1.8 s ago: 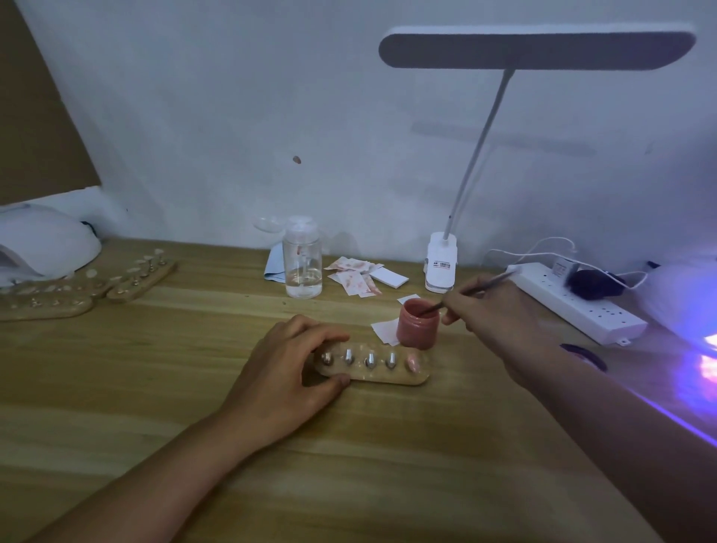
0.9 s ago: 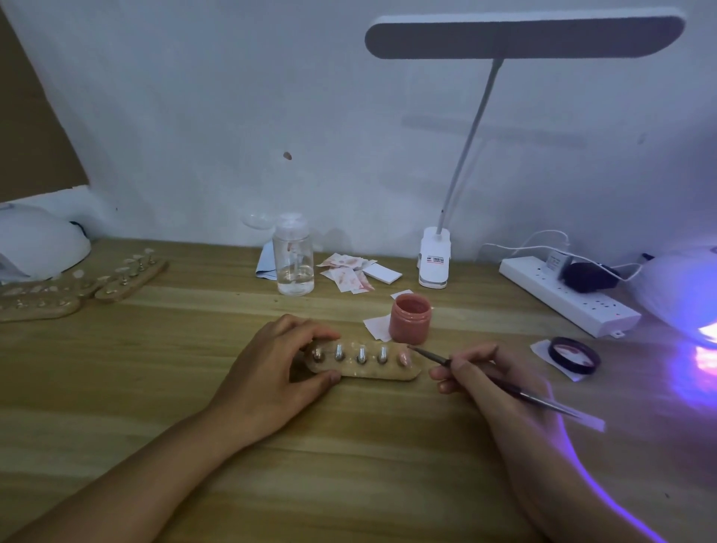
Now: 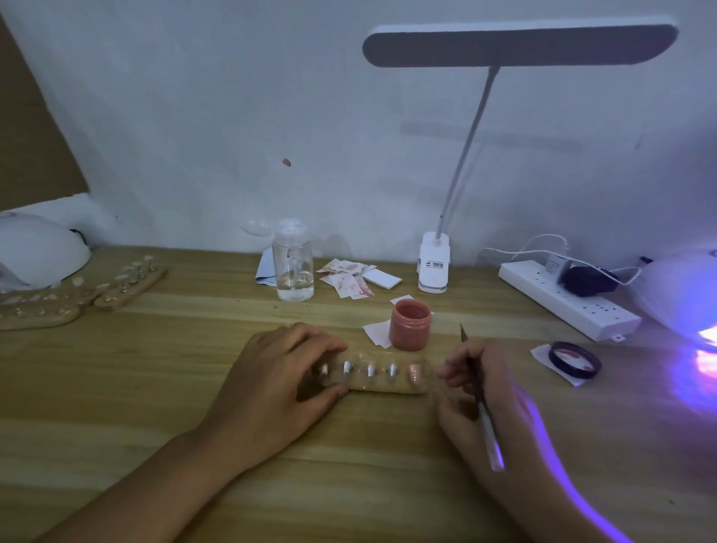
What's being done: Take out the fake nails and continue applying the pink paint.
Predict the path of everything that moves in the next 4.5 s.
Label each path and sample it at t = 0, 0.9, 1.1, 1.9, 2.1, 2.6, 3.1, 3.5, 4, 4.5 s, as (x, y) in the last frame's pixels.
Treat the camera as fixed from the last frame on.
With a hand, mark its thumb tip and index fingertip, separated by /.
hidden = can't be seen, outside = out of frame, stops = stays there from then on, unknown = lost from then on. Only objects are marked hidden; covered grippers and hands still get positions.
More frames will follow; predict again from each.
wooden stand with five fake nails: (371, 373) (355, 368) (357, 365) (366, 369) stops
thin nail art brush: (481, 399) (458, 278) (445, 292) (513, 393) (511, 394) (504, 402) (505, 402) (519, 404) (519, 399) (520, 385)
left hand: (349, 391)/(350, 350) (332, 381)/(335, 344) (335, 383)/(336, 345) (345, 391)/(345, 351) (344, 390)/(345, 351) (347, 394)/(345, 352) (351, 393)/(346, 354) (353, 394)/(347, 351) (352, 394)/(346, 353) (343, 386)/(348, 347)
right hand: (432, 401)/(447, 371) (432, 275)/(439, 282) (412, 299)/(424, 300) (446, 366)/(451, 374) (445, 370)/(450, 375) (435, 379)/(445, 375) (435, 382)/(442, 372) (442, 380)/(450, 373) (446, 373)/(455, 377) (454, 359)/(462, 375)

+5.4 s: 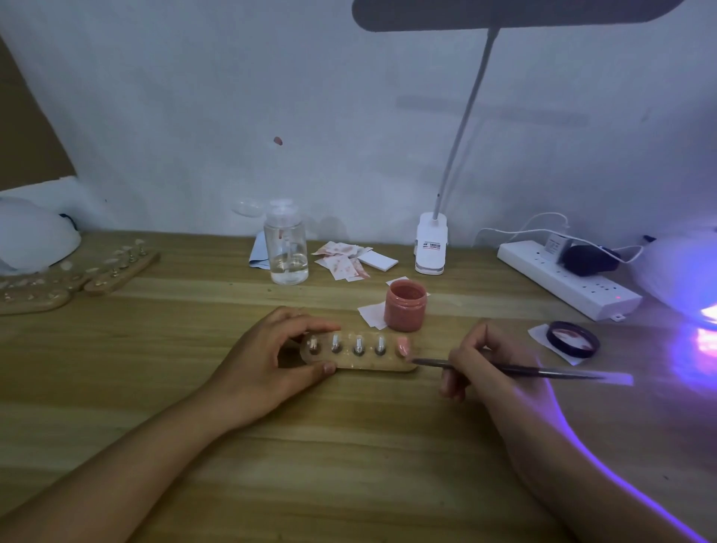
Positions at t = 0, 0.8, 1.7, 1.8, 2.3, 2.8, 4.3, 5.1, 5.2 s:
thin nail art brush: (520, 371) (518, 377) (510, 371) (514, 375) (506, 372) (520, 382) (506, 390) (510, 370) (503, 340)
left hand: (332, 367)/(341, 324) (333, 367)/(342, 325) (333, 366)/(340, 323) (334, 366)/(341, 323) (334, 368)/(341, 324) (335, 368)/(340, 325) (345, 377)/(342, 333) (340, 372)/(339, 329) (335, 368)/(337, 326)
right hand: (447, 357)/(458, 368) (446, 356)/(454, 360) (443, 349)/(452, 354) (441, 354)/(452, 361) (441, 347)/(451, 353) (443, 362)/(457, 361) (432, 359)/(449, 360) (448, 334)/(452, 325) (463, 321)/(449, 306)

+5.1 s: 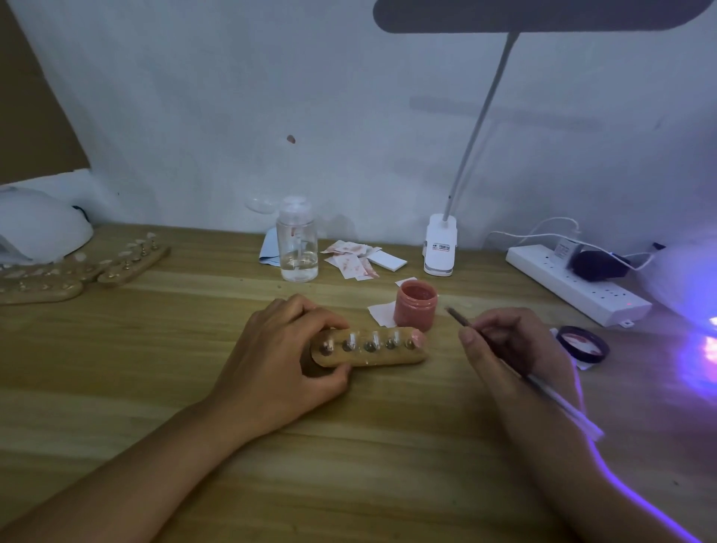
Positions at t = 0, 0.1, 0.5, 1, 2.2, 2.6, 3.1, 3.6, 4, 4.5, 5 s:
wooden stand with five fake nails: (371, 347) (366, 346) (366, 344) (369, 349) (370, 349) (371, 349) (371, 349) (371, 349) (372, 349) (369, 346) (356, 343)
thin nail art brush: (523, 372) (517, 343) (478, 274) (479, 393) (462, 398) (463, 409) (469, 400) (491, 396) (473, 387) (504, 391) (525, 366)
left hand: (352, 370)/(351, 327) (346, 366)/(349, 323) (345, 362)/(348, 317) (354, 374)/(351, 336) (355, 375)/(352, 337) (355, 375)/(352, 337) (355, 376)/(351, 338) (355, 376)/(351, 338) (357, 375)/(351, 338) (350, 372)/(349, 332) (328, 352)/(342, 314)
right hand: (461, 335)/(466, 326) (476, 322)/(463, 307) (464, 261)/(460, 269) (422, 373)/(438, 364) (418, 375)/(428, 367) (418, 387)/(430, 379) (422, 377)/(435, 370) (432, 365)/(447, 370) (419, 363)/(433, 362) (453, 362)/(467, 351) (469, 335)/(467, 336)

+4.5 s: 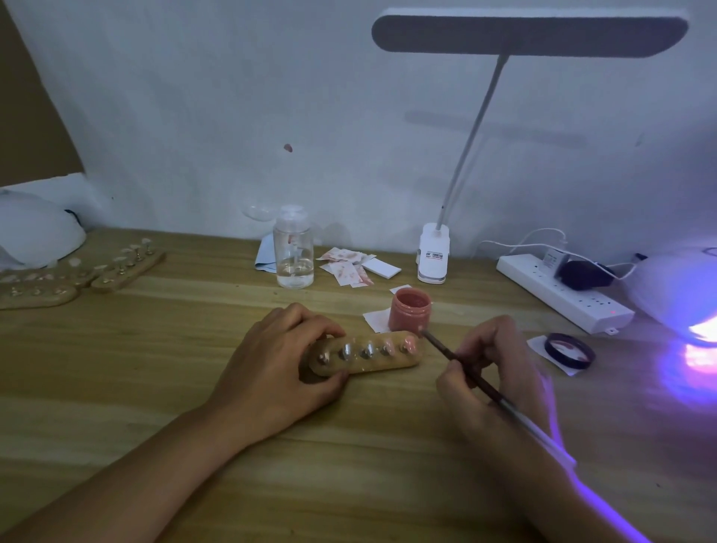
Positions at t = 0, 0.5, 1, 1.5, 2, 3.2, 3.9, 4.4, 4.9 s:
wooden stand with five fake nails: (365, 353) (352, 350) (352, 350) (351, 349) (353, 350) (368, 354) stops
thin nail art brush: (496, 396) (516, 373) (508, 378) (496, 380) (481, 301) (447, 398) (461, 399) (447, 409) (454, 404)
left hand: (346, 379)/(346, 339) (325, 359)/(339, 321) (324, 360)/(336, 321) (325, 361)/(335, 321) (329, 370)/(332, 333) (353, 377)/(349, 339) (349, 374)/(349, 335) stops
right hand: (447, 369)/(461, 357) (462, 342)/(460, 343) (447, 366)/(454, 371) (437, 365)/(442, 360) (458, 293)/(457, 298) (399, 382)/(408, 372) (410, 380)/(424, 368) (399, 396)/(410, 381) (405, 389)/(420, 385)

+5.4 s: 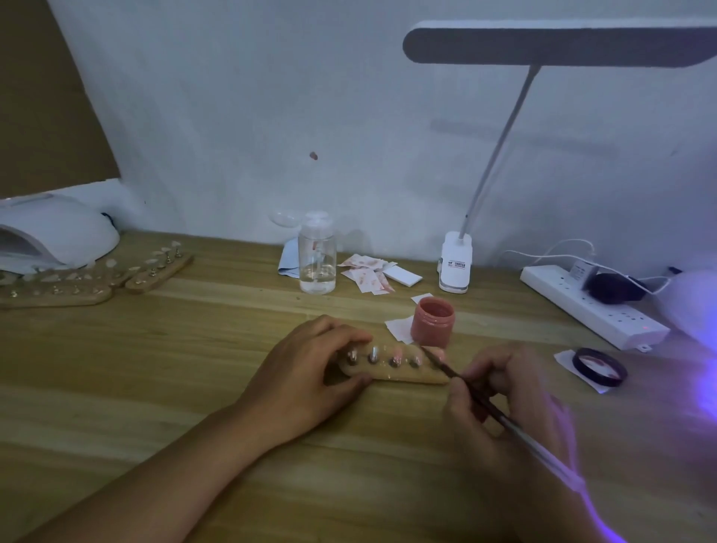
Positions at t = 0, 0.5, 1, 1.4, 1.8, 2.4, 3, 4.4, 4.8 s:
thin nail art brush: (501, 416) (484, 297) (514, 342) (512, 430) (503, 434) (511, 438) (499, 443) (484, 433) (486, 436)
right hand: (450, 387)/(466, 370) (459, 293)/(464, 301) (481, 324)/(481, 322) (453, 399)/(461, 385) (446, 403)/(453, 392) (451, 408)/(459, 398) (446, 409)/(451, 402) stops

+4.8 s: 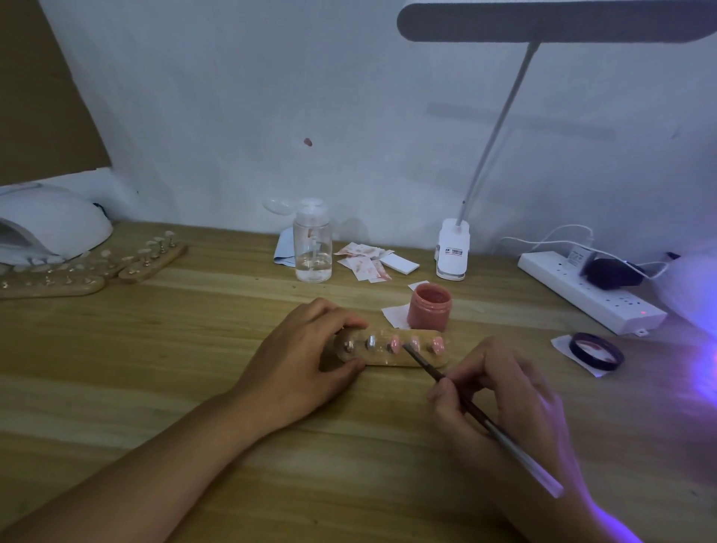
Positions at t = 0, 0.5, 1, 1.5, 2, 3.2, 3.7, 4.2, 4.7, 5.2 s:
thin nail art brush: (482, 419) (479, 419) (473, 419) (483, 419) (489, 430) (520, 334) (508, 266) (516, 256) (528, 396) (500, 397)
right hand: (437, 392)/(446, 389) (430, 396)/(446, 387) (438, 395)/(449, 390) (446, 383)/(456, 385) (452, 398)/(457, 394) (468, 317)/(476, 306) (481, 258)/(487, 271) (485, 244)/(485, 257) (464, 366)/(472, 381) (443, 366)/(451, 377)

